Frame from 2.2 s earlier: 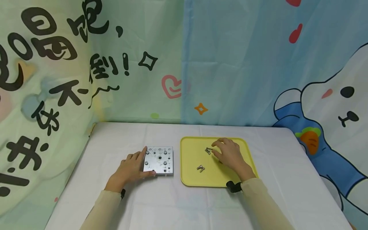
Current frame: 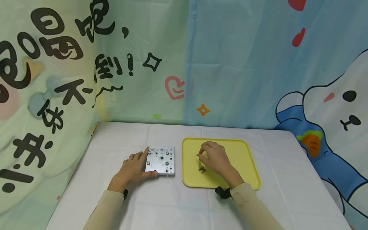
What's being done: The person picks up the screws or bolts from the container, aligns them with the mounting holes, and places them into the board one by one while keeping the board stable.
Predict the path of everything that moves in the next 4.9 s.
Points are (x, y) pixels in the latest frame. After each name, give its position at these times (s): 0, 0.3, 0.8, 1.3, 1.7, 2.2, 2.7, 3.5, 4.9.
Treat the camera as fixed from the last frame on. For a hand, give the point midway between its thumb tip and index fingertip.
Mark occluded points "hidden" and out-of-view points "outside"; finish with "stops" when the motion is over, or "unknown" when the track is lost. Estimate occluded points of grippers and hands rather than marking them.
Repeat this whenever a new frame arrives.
small silver screw: (197, 155) (190, 156) (178, 156) (172, 157) stops
right hand: (211, 152) (204, 152) (193, 152) (187, 153) (186, 154) (185, 155) (196, 151) (216, 162) (214, 164)

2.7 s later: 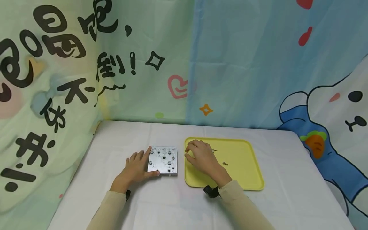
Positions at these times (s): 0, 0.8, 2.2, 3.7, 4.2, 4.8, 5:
thick silver bolt: (204, 168) (204, 168) (204, 167) (172, 156) (167, 156) stops
right hand: (199, 151) (219, 162) (217, 164) (188, 154) (183, 153) (180, 153) (178, 154)

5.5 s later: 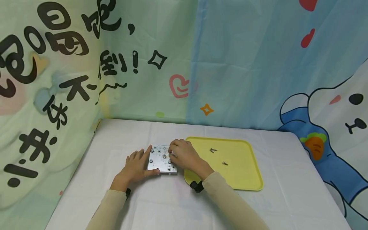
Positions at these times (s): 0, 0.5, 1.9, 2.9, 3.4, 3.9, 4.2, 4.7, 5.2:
medium silver bolt: (206, 170) (206, 170) (206, 169) (198, 164) (181, 164) (171, 168) stops
right hand: (183, 152) (206, 152) (218, 166) (211, 161) (196, 161) (186, 163) (185, 164) stops

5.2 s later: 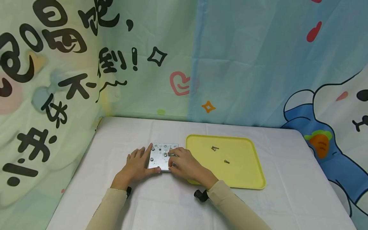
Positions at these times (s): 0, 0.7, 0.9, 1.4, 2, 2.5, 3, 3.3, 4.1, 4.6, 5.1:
slim silver screw: (214, 149) (214, 149) (214, 149) (214, 149) (214, 149) (213, 149) (207, 151) (201, 152) (182, 159) (176, 165) (176, 165)
right hand: (184, 164) (202, 155) (210, 153) (225, 146) (225, 148) (225, 148) (219, 149) (214, 151) (198, 158) (193, 162) (192, 162)

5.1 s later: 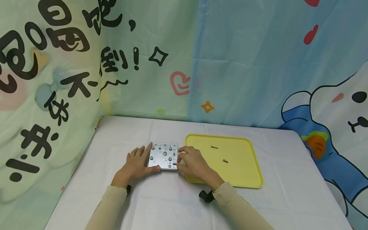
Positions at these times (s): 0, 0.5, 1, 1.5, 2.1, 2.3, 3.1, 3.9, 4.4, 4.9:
right hand: (191, 161) (190, 161) (189, 160) (188, 160) (188, 161) (188, 161) (217, 149) (221, 144) stops

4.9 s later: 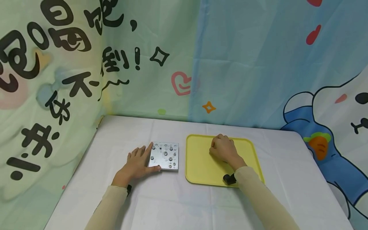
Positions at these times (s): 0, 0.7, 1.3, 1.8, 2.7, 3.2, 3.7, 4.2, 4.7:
long thin silver screw: (211, 148) (203, 147) (183, 142) (175, 144) stops
right hand: (222, 146) (215, 145) (196, 140) (189, 140) (189, 141) (204, 142) (227, 148) (234, 157) (234, 159)

